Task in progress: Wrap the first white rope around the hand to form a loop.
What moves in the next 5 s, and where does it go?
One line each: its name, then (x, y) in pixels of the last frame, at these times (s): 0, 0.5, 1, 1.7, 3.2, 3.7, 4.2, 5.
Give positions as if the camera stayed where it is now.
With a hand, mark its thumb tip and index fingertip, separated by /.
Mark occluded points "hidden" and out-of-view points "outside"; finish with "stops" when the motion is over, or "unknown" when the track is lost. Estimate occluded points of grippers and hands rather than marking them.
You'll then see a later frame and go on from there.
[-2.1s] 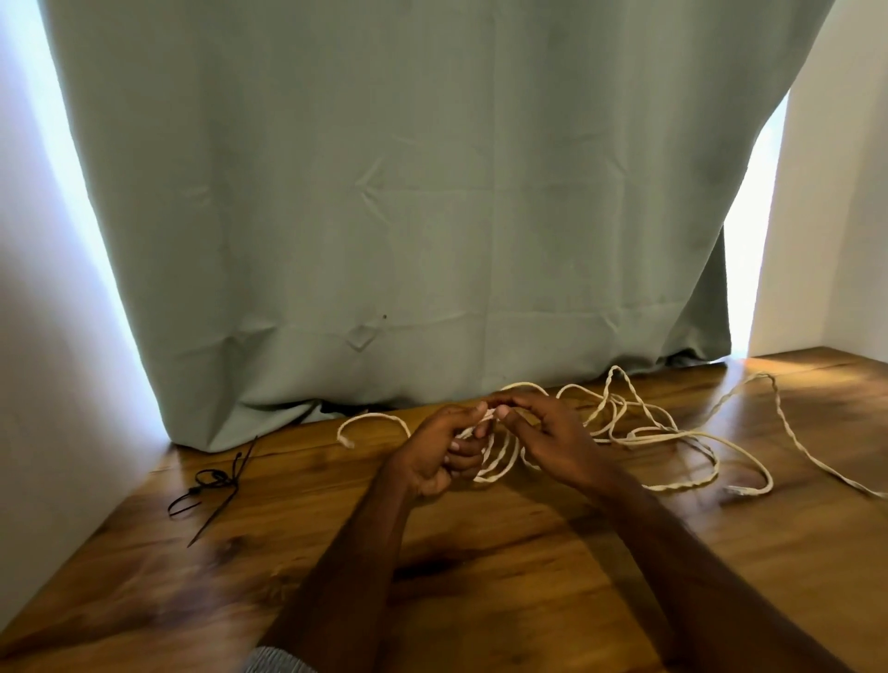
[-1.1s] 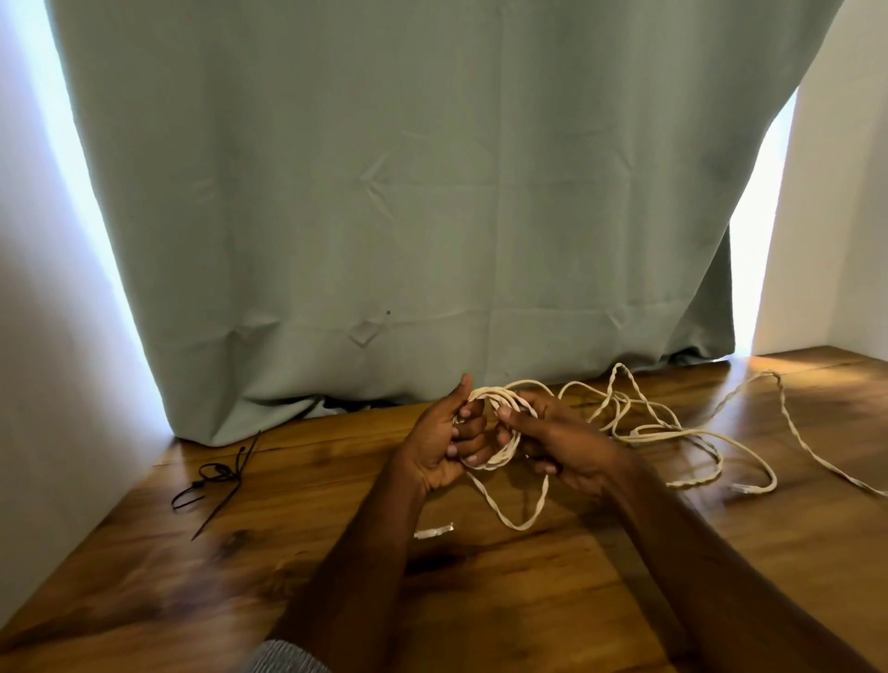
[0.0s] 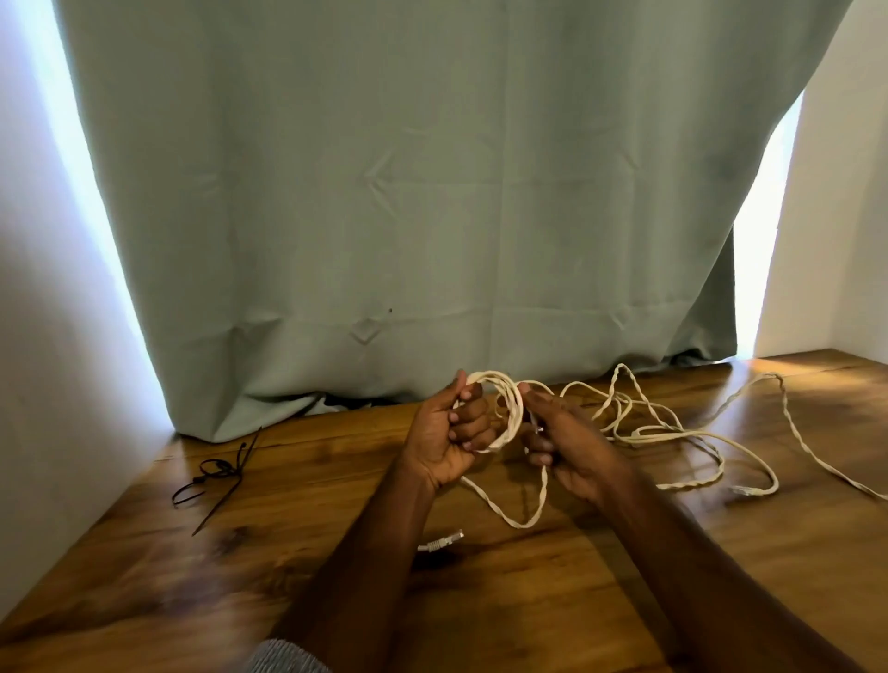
white twisted rope coil: (494, 411) (455, 376) (446, 386) (499, 448) (491, 413) (490, 428) (487, 427) (463, 397)
left hand: (467, 374)/(473, 397) (416, 348)/(449, 348) (445, 361)/(450, 373) (489, 427)/(497, 439) (458, 374)/(462, 405) (473, 380)/(469, 414) (468, 378)/(473, 417) (435, 378)/(461, 376)
right hand: (518, 387)/(501, 403) (492, 435)/(486, 421) (480, 433)/(465, 434) (487, 396)/(484, 412) (475, 417)/(469, 404) (494, 411)/(490, 428) (506, 392)/(489, 420) (510, 421)/(487, 432)

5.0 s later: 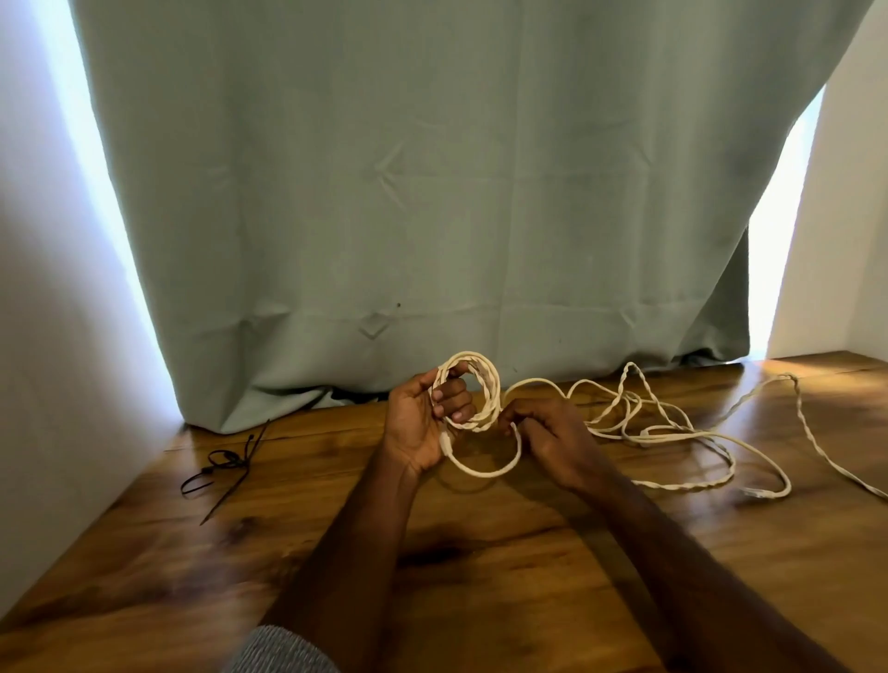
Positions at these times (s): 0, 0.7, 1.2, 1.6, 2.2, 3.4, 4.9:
white twisted rope coil: (470, 393) (458, 384) (494, 402) (509, 442) (511, 442) (515, 428) (185, 477)
left hand: (443, 374)/(470, 372) (431, 367)/(441, 370) (493, 390)/(500, 397) (491, 404)/(488, 429) (493, 383)/(502, 424) (504, 397)/(518, 412) (143, 444)/(153, 471)
right hand: (518, 418)/(495, 429) (489, 441)/(476, 431) (463, 438)/(462, 447) (485, 410)/(508, 395) (522, 383)/(525, 403) (511, 389)/(500, 417) (247, 472)/(230, 470)

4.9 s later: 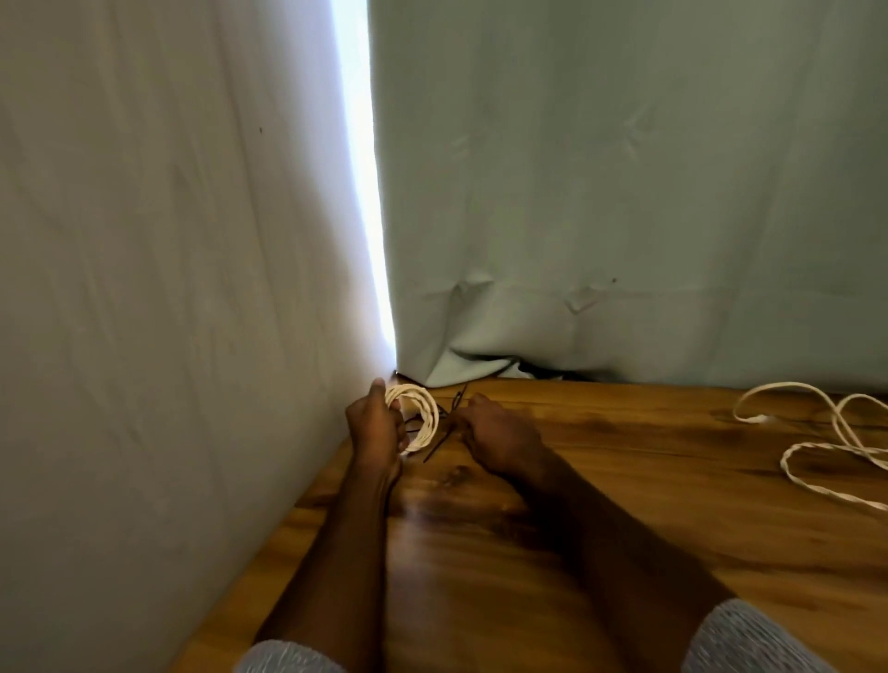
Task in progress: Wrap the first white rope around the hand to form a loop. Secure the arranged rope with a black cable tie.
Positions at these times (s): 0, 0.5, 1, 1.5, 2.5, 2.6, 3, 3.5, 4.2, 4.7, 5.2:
white twisted rope coil: (413, 419) (410, 414) (436, 419) (475, 424) (553, 418) (545, 415) (534, 414) (548, 426) (538, 418) (521, 403) (540, 403)
black cable tie: (447, 433) (467, 418) (510, 389) (491, 398) (563, 389) (569, 397) (565, 404) (563, 397) (573, 418) (558, 421) (552, 436)
left hand: (383, 385)/(393, 408) (378, 385)/(392, 406) (408, 380)/(422, 399) (467, 373)/(471, 411) (563, 387)/(561, 388) (554, 384)/(552, 384) (539, 384)/(539, 384) (561, 397)/(559, 402) (539, 371)/(547, 385) (490, 375)/(500, 369) (512, 373)/(519, 371)
right hand: (458, 425)/(442, 420) (481, 416)/(474, 417) (518, 383)/(512, 388) (501, 402)/(494, 413) (582, 395)/(568, 398) (601, 390)/(586, 389) (600, 418)/(595, 420) (570, 404)/(562, 408) (588, 430)/(576, 432) (569, 424)/(574, 442) (559, 416)/(567, 436)

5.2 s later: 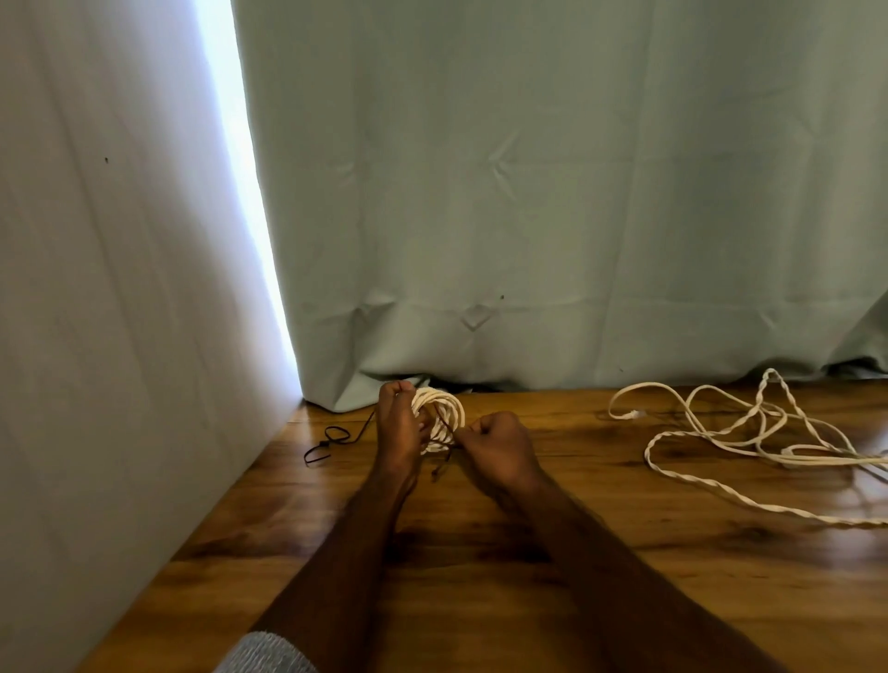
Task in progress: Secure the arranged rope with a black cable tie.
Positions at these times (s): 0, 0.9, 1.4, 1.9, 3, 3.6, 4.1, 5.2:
white twisted rope coil: (438, 419) (460, 431) (475, 444) (490, 450) (461, 448) (478, 451) (485, 453) (492, 453)
black cable tie: (450, 451) (465, 416) (473, 397) (535, 392) (456, 415) (485, 379) (488, 390) (491, 408)
left hand: (411, 393)/(417, 390) (449, 396)/(466, 416) (478, 397)/(491, 412) (495, 415)/(507, 433) (460, 406)/(467, 419) (472, 405)/(480, 420) (474, 407)/(492, 418) (493, 414)/(494, 425)
right hand: (455, 430)/(462, 449) (474, 414)/(469, 415) (474, 393)/(477, 394) (567, 371)/(561, 372) (458, 423)/(450, 414) (466, 410)/(467, 399) (473, 407)/(472, 407) (489, 406)/(494, 399)

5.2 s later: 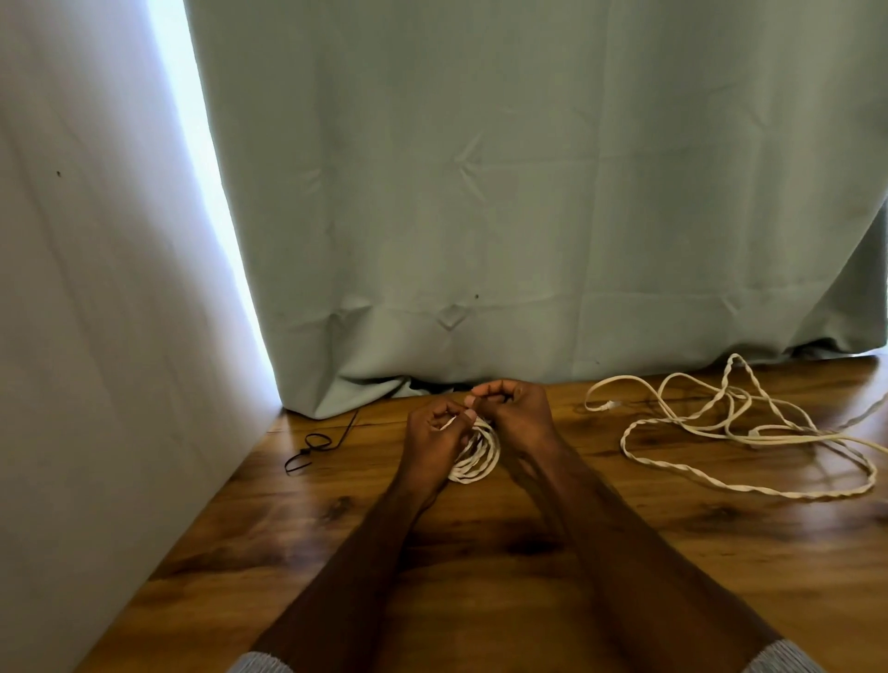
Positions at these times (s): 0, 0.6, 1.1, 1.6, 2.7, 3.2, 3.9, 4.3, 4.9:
white twisted rope coil: (472, 451) (455, 442) (432, 436) (424, 437) (435, 435) (448, 443) (458, 448) (477, 456) (494, 459)
black cable tie: (469, 407) (452, 403) (433, 404) (412, 417) (435, 401) (445, 417) (453, 410) (477, 408) (498, 403)
left hand: (471, 412)/(472, 423) (443, 404)/(452, 414) (418, 403)/(427, 401) (410, 403)/(415, 401) (421, 401)/(426, 400) (441, 404)/(448, 406) (453, 407)/(460, 407) (471, 415)/(481, 418) (490, 418)/(501, 424)
right hand: (467, 404)/(471, 397) (456, 395)/(454, 392) (443, 416)/(439, 422) (416, 428)/(415, 435) (444, 417)/(438, 417) (445, 428)/(443, 400) (463, 428)/(445, 399) (480, 406)/(482, 392) (496, 391)/(499, 396)

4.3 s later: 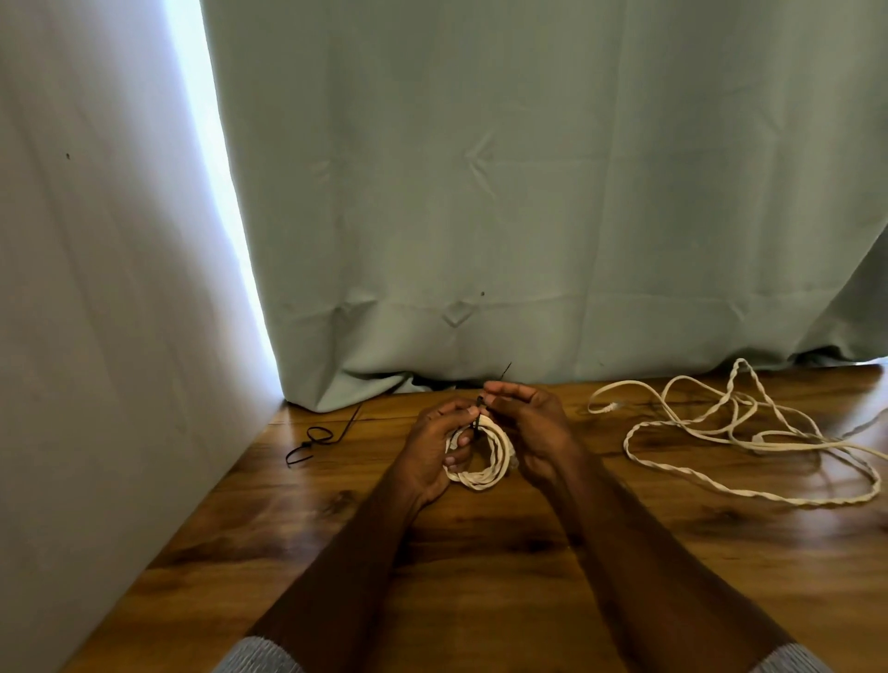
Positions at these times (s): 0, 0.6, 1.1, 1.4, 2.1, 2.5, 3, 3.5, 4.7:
white twisted rope coil: (480, 454) (497, 457) (496, 449) (492, 451) (448, 449) (450, 441) (453, 438) (455, 439) (486, 452)
black cable tie: (481, 405) (503, 401) (508, 390) (494, 390) (435, 399) (439, 408) (447, 407) (451, 403) (481, 417)
left hand: (476, 413)/(485, 416) (494, 416)/(506, 422) (489, 409)/(495, 415) (482, 411)/(485, 414) (437, 408)/(445, 408) (442, 402)/(448, 402) (436, 402)/(444, 403) (445, 400)/(453, 404) (479, 411)/(481, 414)
right hand: (484, 404)/(486, 389) (500, 389)/(503, 394) (519, 369)/(519, 368) (500, 360)/(503, 358) (430, 426)/(428, 420) (442, 428)/(435, 427) (455, 404)/(455, 390) (462, 416)/(458, 393) (483, 420)/(473, 416)

